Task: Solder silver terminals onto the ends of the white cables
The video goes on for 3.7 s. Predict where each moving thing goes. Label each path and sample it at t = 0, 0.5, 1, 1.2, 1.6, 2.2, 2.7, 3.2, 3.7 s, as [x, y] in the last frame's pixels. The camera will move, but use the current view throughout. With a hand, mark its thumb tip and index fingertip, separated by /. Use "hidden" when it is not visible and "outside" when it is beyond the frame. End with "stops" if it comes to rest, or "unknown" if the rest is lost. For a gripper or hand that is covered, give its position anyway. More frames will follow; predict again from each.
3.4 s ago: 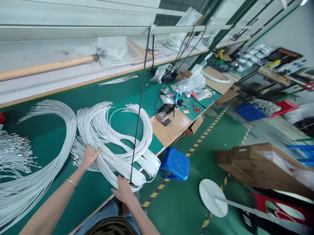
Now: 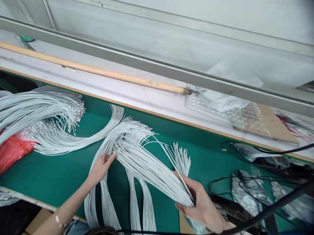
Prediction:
curved bundle of white cables: [164, 181] [157, 203] [126, 183] [122, 180] [130, 183] [132, 191] [133, 195] [138, 200] [138, 200]
left hand: [114, 153]/[116, 157] [148, 145]/[152, 141] [116, 141]/[114, 132] [134, 189]/[136, 180] [132, 189]/[135, 181] [128, 189]/[128, 182] [134, 208]/[132, 193] [151, 223]/[151, 212] [126, 194]/[124, 186]
right hand: [176, 202]/[161, 171] outside/[147, 197] [143, 187]/[142, 184] [161, 209]/[158, 207] [154, 192]/[148, 188] [186, 181]/[180, 176] [191, 182]/[188, 178] outside outside

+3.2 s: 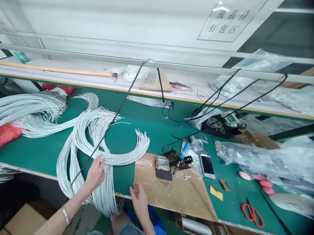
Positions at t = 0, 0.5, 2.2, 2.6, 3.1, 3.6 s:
curved bundle of white cables: [101, 157] [101, 157] [104, 156] [103, 158] [110, 160] [111, 176]
left hand: [106, 165]/[106, 157] [92, 154]/[91, 148] [102, 157]/[102, 153] [105, 161]/[105, 157] [115, 167]/[114, 164] [133, 201]/[136, 190]
right hand: [131, 186]/[132, 183] [132, 188]/[132, 190] [115, 168]/[112, 171] [122, 153]/[118, 154] [140, 139]/[137, 139] [168, 183]/[164, 183]

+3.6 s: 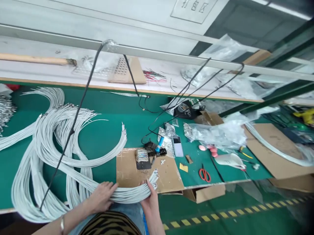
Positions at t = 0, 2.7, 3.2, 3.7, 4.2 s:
curved bundle of white cables: [91, 185] [106, 175] stops
small clear bag of silver terminals: [170, 130] hidden [171, 129] [176, 130] [169, 143]
left hand: [117, 201]/[120, 189] [138, 184]/[135, 174] [135, 195]/[134, 186] [135, 196]/[131, 190] [143, 191]/[139, 184]

